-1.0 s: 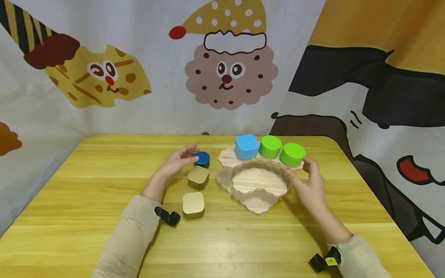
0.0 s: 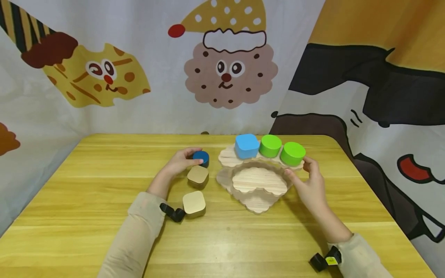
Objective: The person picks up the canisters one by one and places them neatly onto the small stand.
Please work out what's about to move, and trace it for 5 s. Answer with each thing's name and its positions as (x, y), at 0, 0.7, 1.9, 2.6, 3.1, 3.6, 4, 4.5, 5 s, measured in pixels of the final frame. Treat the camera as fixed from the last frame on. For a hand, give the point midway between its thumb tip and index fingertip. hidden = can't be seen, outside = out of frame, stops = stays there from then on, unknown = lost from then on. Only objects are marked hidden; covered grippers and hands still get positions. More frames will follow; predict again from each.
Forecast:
dark blue round canister: (201, 159) (200, 159) (200, 149) (211, 147) (217, 149) (223, 152) (226, 153) stops
left hand: (203, 154) (203, 156) (202, 144) (213, 142) (219, 145) (226, 147) (229, 149) stops

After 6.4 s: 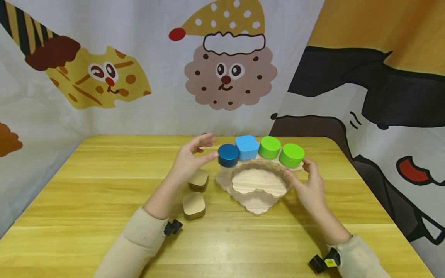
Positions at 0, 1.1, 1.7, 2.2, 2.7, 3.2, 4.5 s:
gold square canister: (199, 181) (199, 181) (199, 181) (199, 181) (198, 181) (197, 175) (198, 159)
left hand: (217, 143) (194, 161) (191, 171) (193, 176) (197, 176) (196, 172) (195, 156)

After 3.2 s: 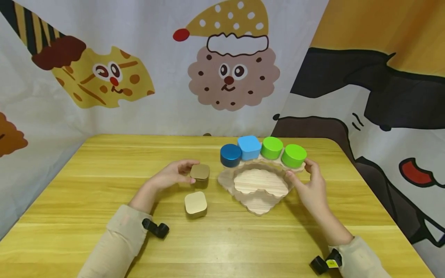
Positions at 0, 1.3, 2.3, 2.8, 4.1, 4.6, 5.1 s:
gold square canister: (200, 175) (201, 158) (222, 166) (242, 175) (274, 179) stops
left hand: (198, 172) (198, 156) (219, 163) (239, 173) (273, 178) stops

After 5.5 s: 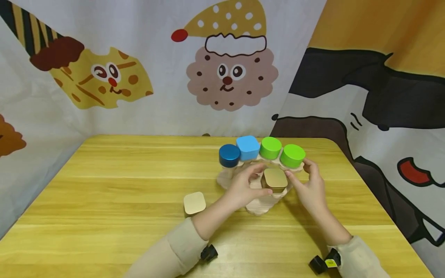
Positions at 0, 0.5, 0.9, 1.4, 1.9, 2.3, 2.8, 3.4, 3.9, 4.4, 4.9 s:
gold square canister: (195, 205) (195, 205) (195, 205) (195, 205) (195, 205) (195, 205) (195, 205) (195, 205) (195, 204) (199, 201) (205, 196)
left hand: (271, 178) (259, 188) (240, 186) (221, 181) (212, 184) (204, 190) (199, 201) (196, 205) (196, 204) (199, 202) (206, 196)

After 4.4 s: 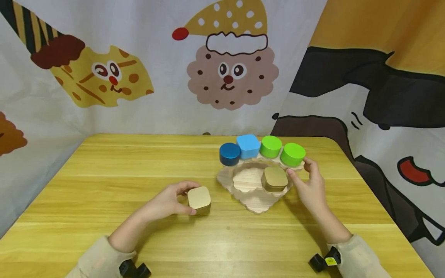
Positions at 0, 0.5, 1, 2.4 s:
gold square canister: (200, 199) (205, 195) (219, 191) (250, 183)
left hand: (200, 200) (206, 195) (220, 192) (249, 182)

